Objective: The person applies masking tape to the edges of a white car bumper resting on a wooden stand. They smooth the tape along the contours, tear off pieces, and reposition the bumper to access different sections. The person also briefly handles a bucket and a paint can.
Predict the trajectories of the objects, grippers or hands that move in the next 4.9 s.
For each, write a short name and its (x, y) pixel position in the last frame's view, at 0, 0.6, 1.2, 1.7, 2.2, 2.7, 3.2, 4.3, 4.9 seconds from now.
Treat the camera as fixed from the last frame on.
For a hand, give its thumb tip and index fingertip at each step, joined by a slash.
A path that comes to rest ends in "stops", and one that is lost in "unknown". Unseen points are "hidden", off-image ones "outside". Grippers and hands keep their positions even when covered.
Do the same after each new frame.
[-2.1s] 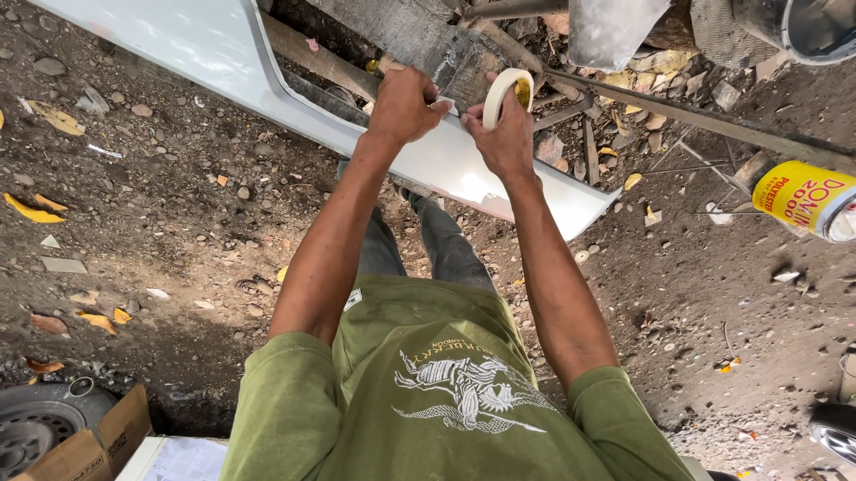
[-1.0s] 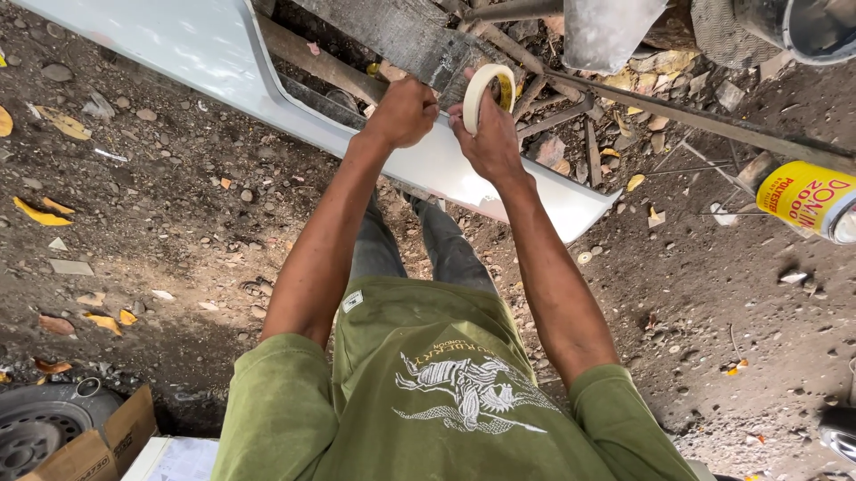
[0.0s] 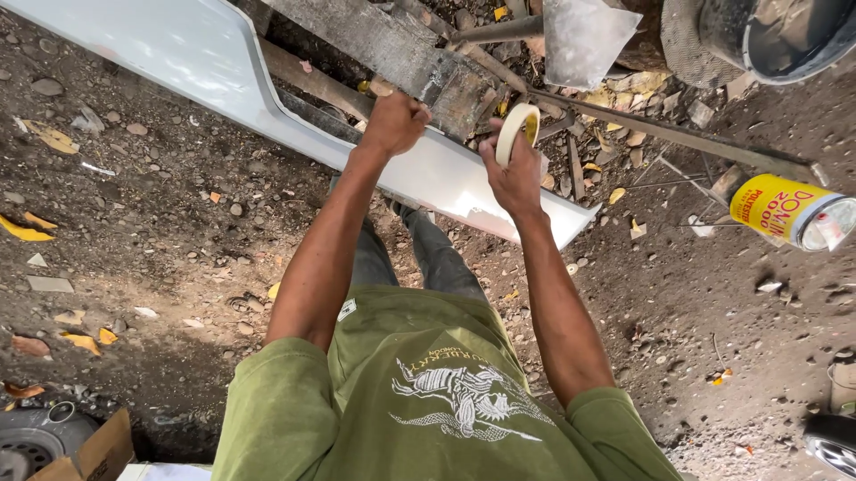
roll of masking tape: (518, 132) (495, 160) (490, 166) (485, 176) (475, 172) (507, 116) (495, 109) (483, 91) (468, 93)
left hand: (423, 115)/(419, 129) (487, 177)/(486, 164) (472, 182)/(471, 167) (469, 182)/(461, 175) (459, 178)/(452, 182) (430, 125)/(428, 128) (436, 112)/(441, 113) (410, 119)/(414, 105) (421, 128)/(419, 109)
right hand: (483, 142)/(492, 125) (471, 180)/(475, 172) (461, 193)/(467, 179) (459, 207)/(471, 202) (468, 177)/(481, 195) (463, 130)/(474, 102) (448, 118)/(468, 84) (440, 117)/(460, 69) (432, 130)/(433, 78)

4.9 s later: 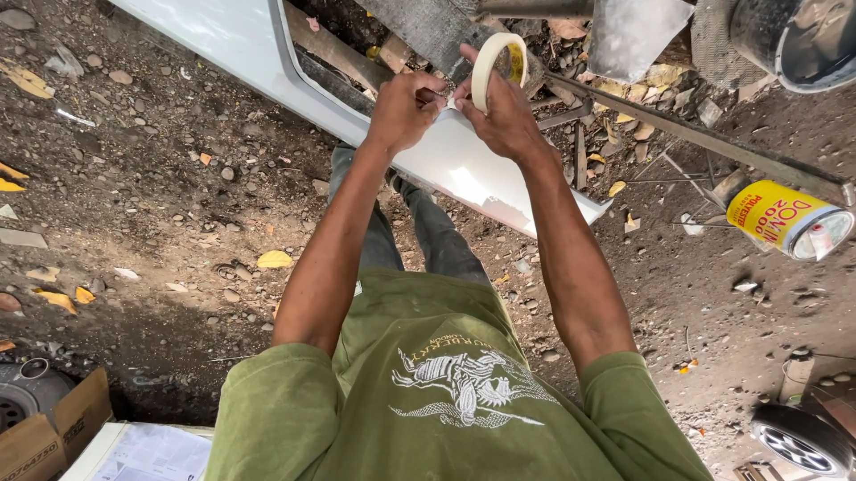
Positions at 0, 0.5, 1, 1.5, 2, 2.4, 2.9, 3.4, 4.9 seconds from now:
roll of masking tape: (499, 69) (498, 71) (496, 71) (494, 76) (512, 142) (510, 143) (511, 143) (511, 144) (525, 152)
left hand: (443, 103)/(442, 81) (441, 103)/(440, 83) (439, 104)/(441, 78) (444, 107)/(436, 84) (450, 110)/(447, 101) (446, 102)/(438, 115) (458, 98)/(442, 112) (451, 106)/(438, 116) (505, 162)/(498, 156)
right hand: (455, 106)/(463, 48) (455, 105)/(464, 48) (453, 103)/(465, 47) (449, 105)/(470, 46) (447, 170)/(501, 106) (445, 170)/(501, 107) (447, 171)/(502, 107) (446, 172)/(503, 108) (487, 167)/(494, 158)

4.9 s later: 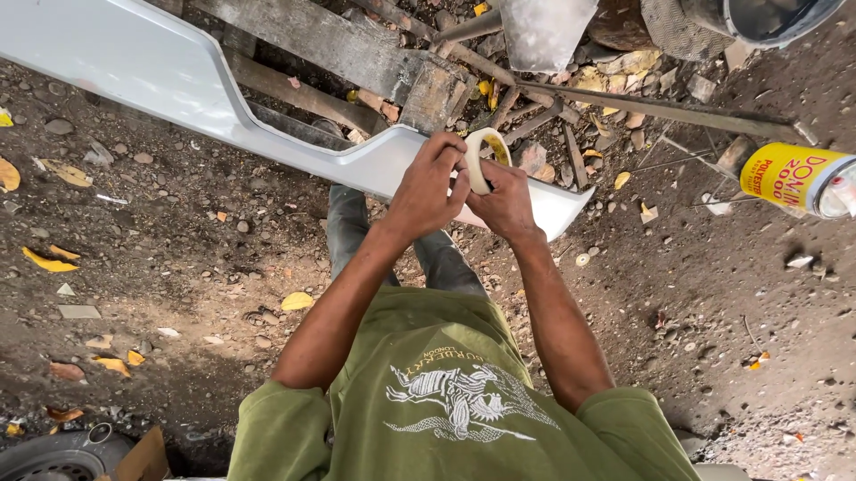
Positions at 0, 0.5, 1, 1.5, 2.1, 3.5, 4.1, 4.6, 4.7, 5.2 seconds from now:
roll of masking tape: (487, 159) (461, 147) hidden hidden hidden hidden (448, 145) (454, 146) stops
left hand: (466, 170)/(459, 166) (432, 129)/(429, 141) (418, 129)/(408, 129) (420, 128)/(405, 129) (405, 125)/(408, 120) (414, 124)/(407, 135) (397, 132)/(399, 122) (393, 134)/(392, 101) stops
right hand: (457, 180)/(463, 171) (458, 174)/(460, 142) (441, 151)/(424, 140) (442, 143)/(420, 134) (440, 147)/(420, 136) (434, 154)/(426, 144) (427, 157)/(421, 144) stops

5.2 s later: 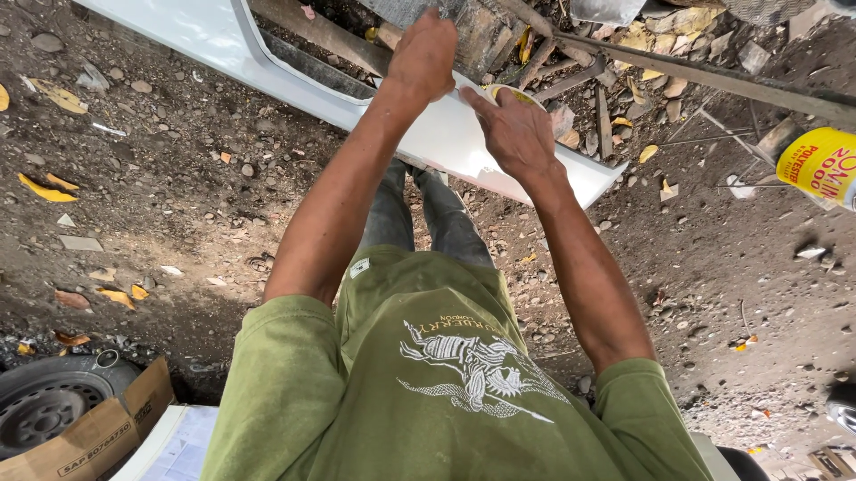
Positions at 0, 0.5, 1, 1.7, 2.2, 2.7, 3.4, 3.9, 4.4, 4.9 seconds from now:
roll of masking tape: (508, 99) (518, 101) (512, 93) (486, 82) (485, 97) (495, 94) (497, 92) (494, 88) (506, 99) (508, 98)
left hand: (439, 81)/(439, 42) (460, 84)/(426, 62) (449, 118)/(464, 79) (440, 102)/(429, 64) (443, 93)/(430, 51) (429, 80)/(424, 40) (428, 81)/(429, 49) (449, 80)/(433, 42) (443, 76)/(431, 39) (452, 80)/(450, 51)
right hand: (473, 110)/(465, 91) (481, 112)/(467, 87) (481, 126)/(470, 85) (493, 102)/(492, 78) (498, 112)/(485, 84) (489, 89)/(474, 68) (476, 78)/(458, 59) (471, 79)/(456, 55) (491, 90)/(477, 68) (491, 89)/(479, 67)

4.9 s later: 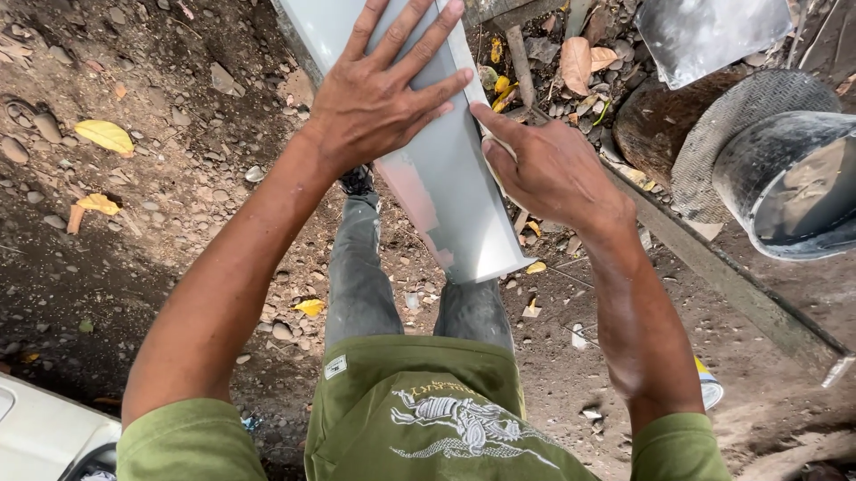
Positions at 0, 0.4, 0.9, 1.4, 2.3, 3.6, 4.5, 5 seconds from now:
roll of masking tape: (498, 166) (497, 155) (513, 201) (513, 198) (509, 209) (497, 188) hidden hidden
left hand: (441, 102)/(456, 67) (461, 129)/(459, 72) (452, 124)/(458, 68) (454, 128)/(461, 91) (463, 165)/(469, 106) (457, 147)/(467, 104) (460, 169)/(475, 128) (468, 202)/(485, 164)
right hand: (488, 146)/(480, 108) (489, 146)/(484, 101) (512, 181)/(501, 147) (500, 179)/(491, 142) (510, 194)/(502, 159) (489, 196)/(482, 155) (497, 217)/(490, 188) (491, 216)/(485, 178)

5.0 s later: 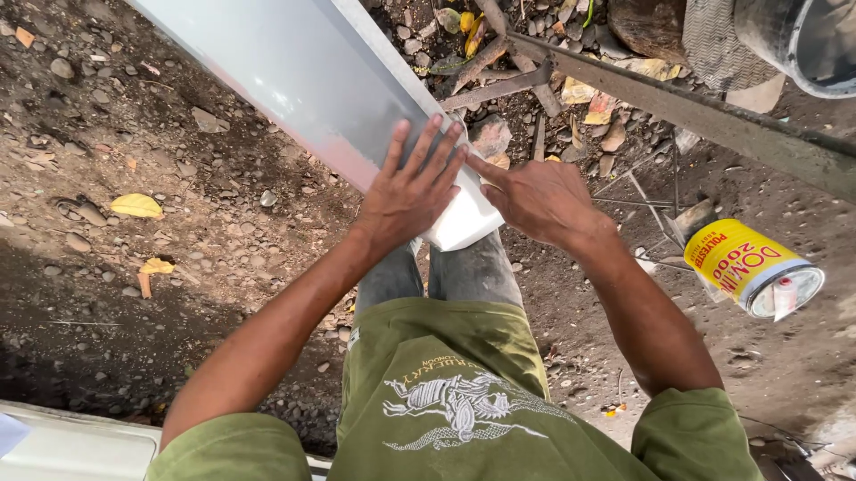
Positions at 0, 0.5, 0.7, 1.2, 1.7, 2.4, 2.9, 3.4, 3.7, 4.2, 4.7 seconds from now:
roll of masking tape: hidden hidden hidden (512, 209) (515, 204) (508, 197) (513, 202) (509, 199) (512, 195) (507, 191) (513, 188)
left hand: (457, 190)/(463, 147) (453, 186)/(456, 142) (453, 186)/(457, 142) (459, 198)/(464, 154) (458, 193)/(467, 154) (463, 208)/(472, 166) (459, 206)/(470, 167) (457, 204)/(470, 167) (457, 201)/(469, 164) (453, 203)/(468, 168) (447, 208)/(463, 171)
right hand: (482, 199)/(470, 161) (491, 203)/(483, 175) (492, 203)/(481, 175) (509, 206)/(495, 177) (502, 212)/(487, 179) (497, 216)/(487, 182) (504, 210)/(488, 186) (493, 209)/(495, 178) (498, 191)/(514, 206) (491, 189)/(520, 213) (495, 187)/(512, 208)

